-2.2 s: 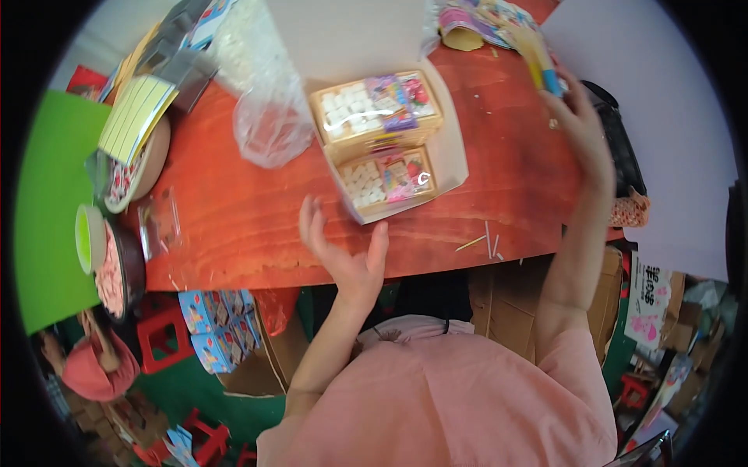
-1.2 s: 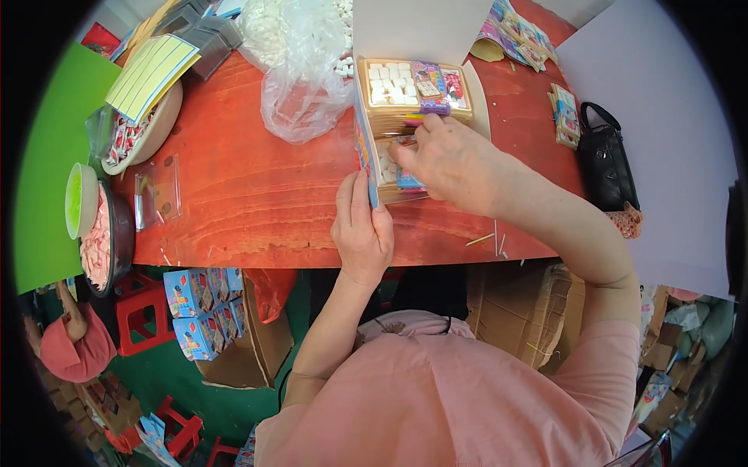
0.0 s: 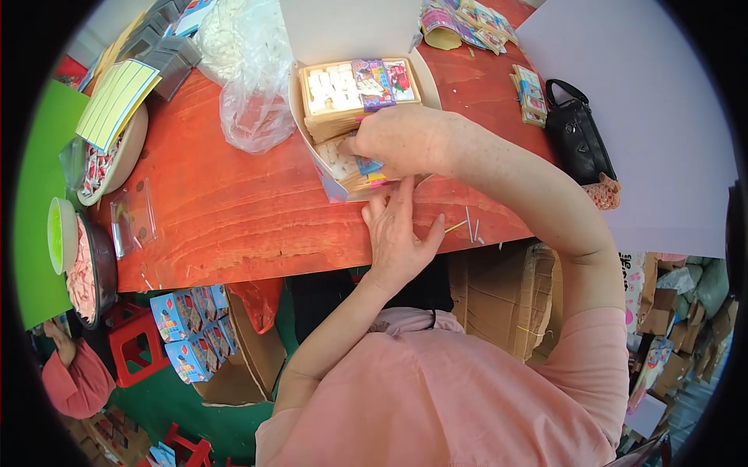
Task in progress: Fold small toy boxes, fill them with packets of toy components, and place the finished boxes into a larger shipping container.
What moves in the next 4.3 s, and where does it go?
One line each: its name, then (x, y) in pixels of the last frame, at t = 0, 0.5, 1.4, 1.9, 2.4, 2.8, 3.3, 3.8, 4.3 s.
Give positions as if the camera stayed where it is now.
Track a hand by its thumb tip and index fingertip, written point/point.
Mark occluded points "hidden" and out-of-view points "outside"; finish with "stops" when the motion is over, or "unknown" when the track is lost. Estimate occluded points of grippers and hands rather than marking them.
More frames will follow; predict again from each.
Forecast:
stack of blue-label toy packets: (362, 163) (366, 158) (376, 155) (376, 155) (376, 155) hidden hidden hidden hidden
stack of blue-label toy packets: (529, 95) (529, 95) (513, 106) (514, 97) (535, 87) (390, 154) (365, 154) (358, 142) (366, 138)
left hand: (435, 219)/(411, 175) (416, 233)/(410, 206) (389, 228)/(388, 214) (397, 219)/(393, 202) (366, 214)/(333, 210) (331, 186)/(317, 166) (335, 191)/(318, 169) (373, 163)/(367, 149) (374, 166)/(374, 138)
right hand: (389, 165)/(363, 152) (371, 201)/(355, 160) (502, 126)/(521, 116) (495, 112)/(522, 101) (562, 134)/(540, 78) (441, 162)/(400, 133) (399, 159)/(349, 138) (392, 165)/(355, 126) (438, 178)/(444, 174)

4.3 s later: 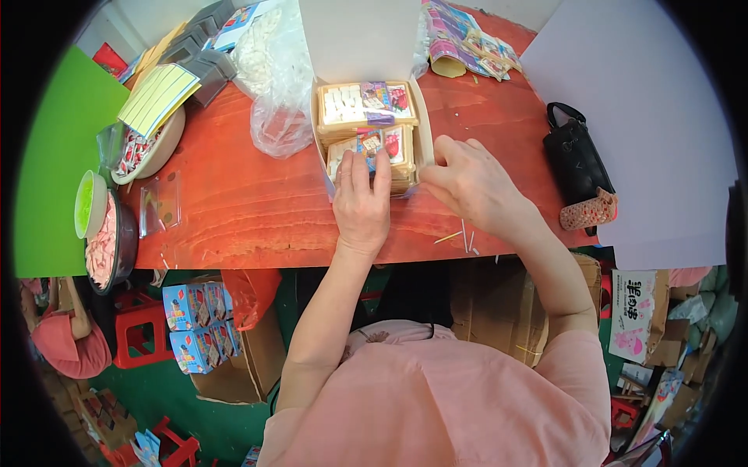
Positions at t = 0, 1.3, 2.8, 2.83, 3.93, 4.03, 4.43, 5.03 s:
blue cardboard toy box with lid: (370, 135) (364, 137) (353, 163) (353, 163) (373, 137) (375, 138) (370, 140) (364, 137)
stack of blue-label toy packets: (372, 152) (356, 167) (362, 190) (362, 190) hidden hidden hidden hidden
small stack of blue-label toy packets: (494, 65) (494, 65) (495, 81) (496, 90) (380, 148) (373, 151) (361, 157) (358, 156)
left hand: (377, 175)/(377, 151) (389, 189)/(389, 158) (402, 263)/(392, 235) (403, 262)/(392, 235) (345, 115)/(356, 102) (349, 115)/(358, 102) (349, 117)/(356, 107) (363, 182)/(361, 157)
right hand: (430, 186)/(436, 182) (360, 129)/(350, 99) (483, 97)/(503, 88) (485, 106)/(504, 95) (418, 164)/(388, 141) (408, 166)/(378, 144) (386, 175)/(360, 151) (381, 170)/(368, 148)

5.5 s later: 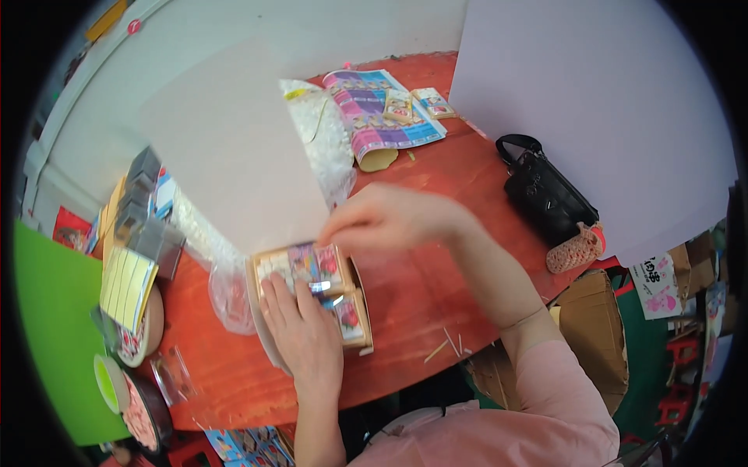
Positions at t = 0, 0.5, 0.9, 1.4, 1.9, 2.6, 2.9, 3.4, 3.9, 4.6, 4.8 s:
blue cardboard toy box with lid: (311, 301) (309, 306) (315, 296) (307, 305) (311, 322) (319, 304) (318, 302) (317, 298) (316, 297) (329, 283) (331, 279)
small stack of blue-label toy packets: (327, 320) (330, 323) (329, 324) (329, 326) (319, 339) hidden hidden hidden hidden hidden hidden
stack of toy packets with yellow label: (399, 106) (397, 100) (431, 96) (439, 96) (365, 307) (308, 320) (307, 318) (315, 318) (312, 317) (324, 318) (324, 318)
left hand: (313, 304)/(297, 281) (313, 318)/(301, 292) (314, 318)/(301, 288) (310, 328)/(301, 291) (265, 357)/(246, 331) (282, 342)/(275, 322) (286, 343)/(276, 323) (340, 324)/(336, 308) (353, 326)/(339, 300) (338, 370)/(329, 359) (281, 335)/(261, 315)
right hand: (340, 239)/(326, 236) (380, 107)/(409, 100) (424, 110)/(440, 100) (450, 115)/(454, 102) (421, 299)/(370, 263) (343, 323)/(306, 307) (344, 320)/(302, 310) (384, 285)/(351, 279) (312, 298)/(291, 276) (288, 284)/(288, 263) (296, 277)/(280, 258)

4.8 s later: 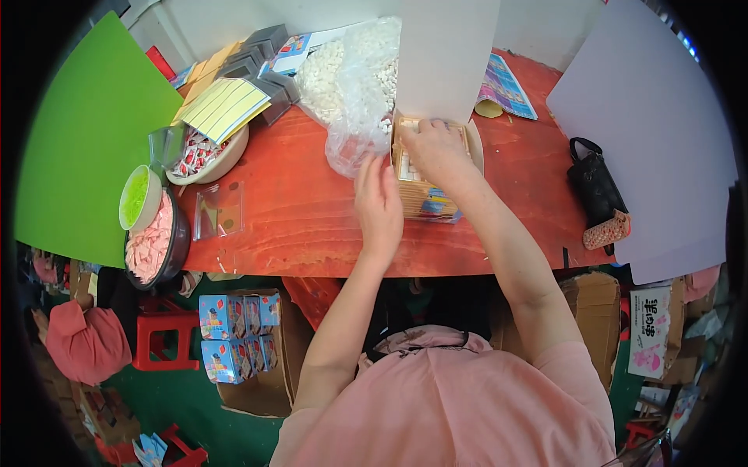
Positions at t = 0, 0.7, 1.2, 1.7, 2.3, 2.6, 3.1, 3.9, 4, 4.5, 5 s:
left hand: (391, 180)/(381, 158) (403, 190)/(401, 155) (404, 156)/(398, 143) (389, 138)/(388, 130) (398, 156)/(388, 129) (400, 151)/(391, 128) (416, 190)/(403, 168) (456, 169)/(452, 146) (457, 171)/(453, 147) (459, 176)/(447, 148) (460, 190)/(451, 155)
right hand: (414, 149)/(407, 131) (417, 147)/(401, 126) (422, 148)/(403, 120) (416, 153)/(397, 130) (420, 151)/(403, 135) (418, 152)/(396, 129) (426, 152)/(401, 130) (468, 162)/(464, 144) (467, 160)/(464, 143) (457, 129)/(459, 133) (451, 132)/(461, 127)

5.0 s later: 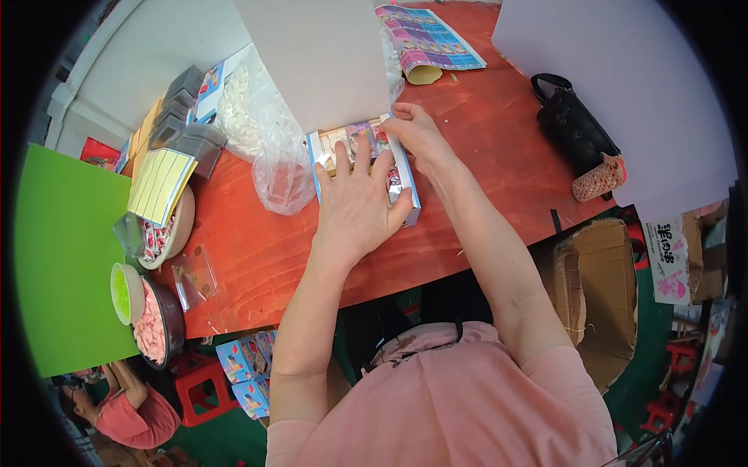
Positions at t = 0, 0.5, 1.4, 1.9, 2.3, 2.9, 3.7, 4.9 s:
left hand: (403, 191)/(382, 153) (406, 190)/(388, 158) (302, 164)/(303, 148) (344, 175)/(342, 145) (347, 179)/(347, 147) (357, 169)/(349, 140) (372, 177)/(364, 147) (298, 172)/(315, 144)
right hand: (379, 123)/(394, 108) (382, 120)/(393, 97) (362, 146)/(349, 137) (364, 147)/(352, 141) (375, 149)/(362, 143) (372, 143)/(357, 134) (395, 85)/(405, 65) (388, 151)/(409, 83)

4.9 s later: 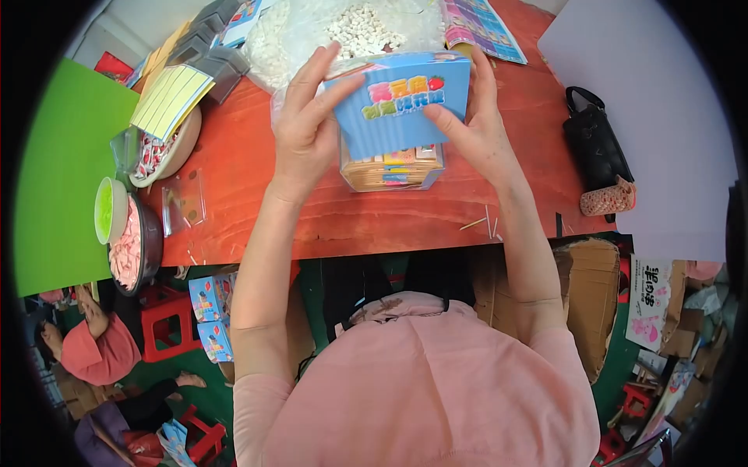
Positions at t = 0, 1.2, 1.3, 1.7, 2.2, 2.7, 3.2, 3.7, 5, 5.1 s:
left hand: (328, 103)/(357, 78) (346, 164)/(350, 142) (352, 165)/(351, 142) (353, 160)/(349, 146) (352, 163)/(349, 156) (358, 170)/(349, 154) (356, 167)/(345, 152) (379, 173)/(345, 145) (439, 183)/(434, 180) (439, 182)/(434, 179)
right hand: (428, 105)/(463, 51) (435, 140)/(426, 127) (434, 145)/(427, 130) (439, 155)/(431, 144) (436, 156)/(432, 146) (437, 161)/(432, 148) (436, 158)/(432, 149) (442, 156)/(438, 154) (440, 160)/(431, 154) (440, 160)/(431, 154)

